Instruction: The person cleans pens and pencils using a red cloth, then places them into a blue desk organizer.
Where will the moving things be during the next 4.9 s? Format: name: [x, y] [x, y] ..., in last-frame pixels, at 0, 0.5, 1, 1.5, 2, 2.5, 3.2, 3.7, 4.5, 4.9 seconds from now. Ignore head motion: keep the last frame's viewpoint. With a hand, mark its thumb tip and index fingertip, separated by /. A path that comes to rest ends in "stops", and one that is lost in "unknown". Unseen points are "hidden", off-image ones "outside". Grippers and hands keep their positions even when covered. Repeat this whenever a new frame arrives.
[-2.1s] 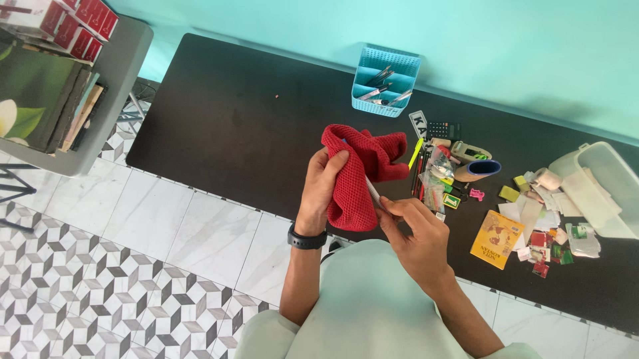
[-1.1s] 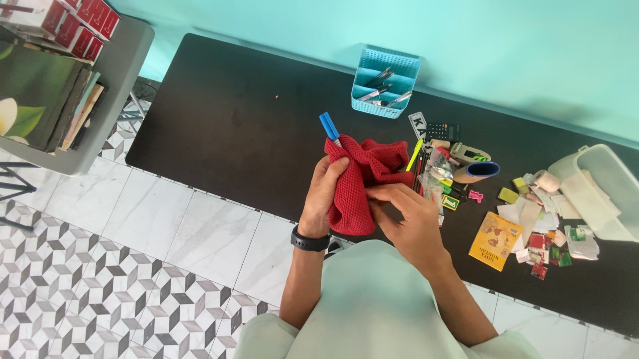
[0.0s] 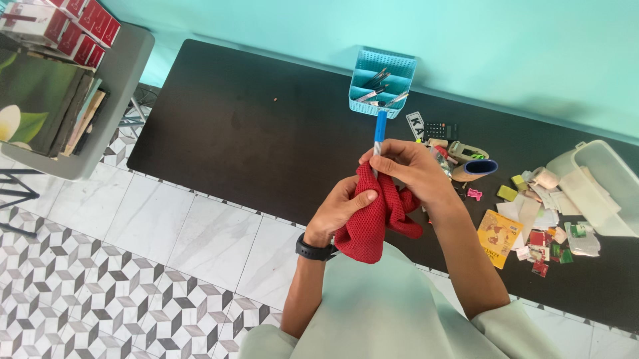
red knitted cloth: [373, 213] [376, 219] [372, 219] [381, 222] [380, 224] [385, 228] [388, 229] [390, 221] [385, 192] [387, 195]
pen with blue cap: [377, 152] [386, 151] [383, 157] [388, 158] [394, 160] [385, 173] [387, 184] [387, 186] [371, 165] [378, 172]
left hand: [371, 191]/[379, 189] [366, 201]/[372, 203] [361, 208]/[368, 199] [373, 212]/[374, 201] [367, 206]/[372, 215] [373, 204]/[381, 209] [380, 206]/[386, 206] [381, 192]/[388, 197] [363, 171]/[378, 171] [372, 176]/[377, 173]
right hand: [373, 159]/[366, 161] [378, 154]/[383, 155] [379, 155]/[375, 160] [380, 150]/[376, 156] [385, 157]/[380, 159] [383, 183]/[372, 180] [399, 160]/[393, 144] [395, 182]/[387, 167] [410, 194]/[417, 190] [419, 187]/[415, 187]

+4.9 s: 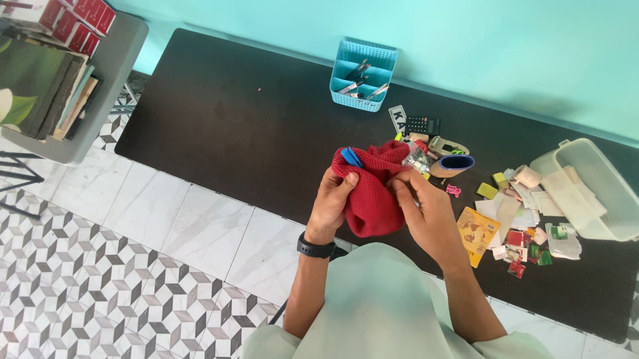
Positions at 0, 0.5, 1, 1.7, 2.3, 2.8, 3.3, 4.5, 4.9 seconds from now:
red knitted cloth: [370, 189] [360, 183] [342, 175] [342, 176] [342, 177] [330, 178] [326, 181] [364, 180] [364, 178]
pen with blue cap: [360, 167] [355, 159] [355, 187] [354, 182] [347, 168] [334, 174] [334, 189] [355, 148] [362, 153]
left hand: [355, 171]/[361, 168] [341, 161]/[352, 163] [325, 149]/[335, 156] [331, 152]/[337, 154] [336, 152]/[345, 151] [321, 150]/[331, 156] [313, 156]/[329, 160] [355, 156]/[369, 163] [359, 150]/[370, 159]
right hand: [397, 182]/[395, 181] [372, 193]/[372, 183] [360, 202]/[361, 194] [354, 192]/[355, 179] [347, 181]/[350, 167] [337, 196]/[337, 180] [335, 209]/[340, 194] [365, 179]/[367, 162] [372, 185]/[377, 171]

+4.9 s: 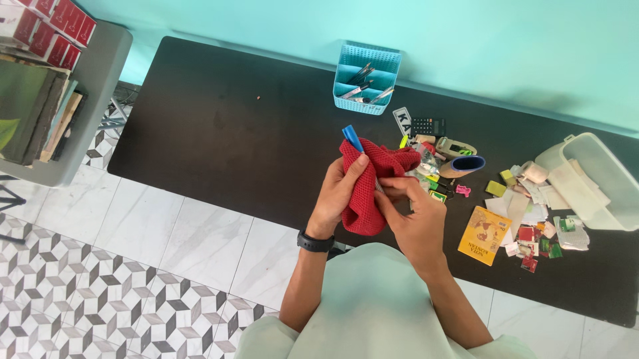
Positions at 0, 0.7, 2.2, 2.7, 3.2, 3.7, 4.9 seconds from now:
red knitted cloth: [367, 184] [367, 170] [369, 174] [374, 174] [374, 173] [377, 181] [376, 192]
pen with blue cap: [365, 160] [381, 180] [380, 179] [388, 189] [378, 171] [371, 153] [364, 155]
left hand: [362, 156]/[372, 164] [349, 141]/[363, 149] [348, 144]/[369, 160] [355, 146]/[372, 153] [359, 149]/[370, 155] [370, 160]/[378, 158] [369, 165]/[379, 167]
right hand: [377, 193]/[382, 178] [389, 212]/[394, 197] [391, 219]/[398, 205] [390, 211]/[395, 197] [381, 201]/[390, 187] [384, 186]/[391, 175] [396, 199]/[405, 191]

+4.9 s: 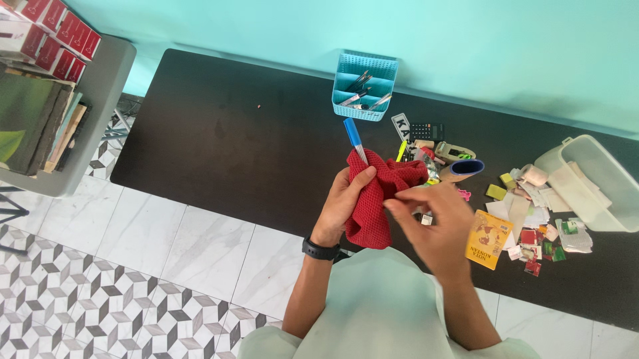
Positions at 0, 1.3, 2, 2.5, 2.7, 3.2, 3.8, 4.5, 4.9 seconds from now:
red knitted cloth: [375, 194] [379, 213] [380, 208] [380, 214] [381, 217] [374, 215] [368, 223] [351, 218] [352, 217]
pen with blue cap: [363, 158] [388, 149] [382, 163] [379, 170] [387, 163] [374, 173] [368, 175] [349, 182] [351, 174]
left hand: [368, 167]/[378, 169] [376, 199]/[377, 194] [384, 185]/[388, 184] [381, 186]/[388, 192] [388, 196]/[392, 197] [370, 187]/[381, 193] [369, 198]/[379, 199] [341, 185]/[356, 196] [344, 189]/[360, 191]
right hand: [395, 200]/[404, 192] [381, 127]/[382, 129] [373, 172]/[377, 158] [379, 159]/[373, 149] [380, 149]/[392, 140] [373, 162]/[369, 152] [360, 182]/[369, 177] [348, 170]/[336, 166] [343, 182]/[345, 174]

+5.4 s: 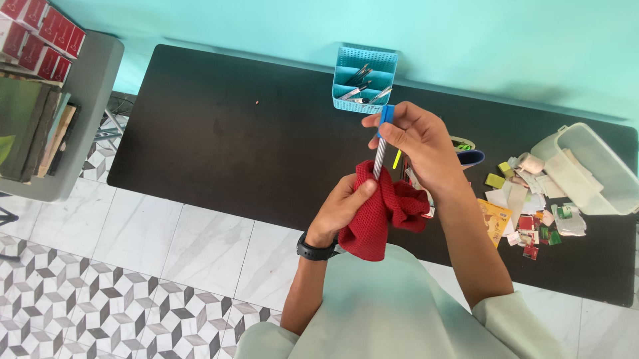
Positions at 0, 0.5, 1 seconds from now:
pen with blue cap: [381, 150] [371, 163] [370, 159]
left hand: [373, 185]/[383, 189] [358, 168]/[375, 178] [375, 187]/[377, 185]
right hand: [383, 129]/[381, 126] [374, 148]/[364, 141] [363, 166]/[372, 163]

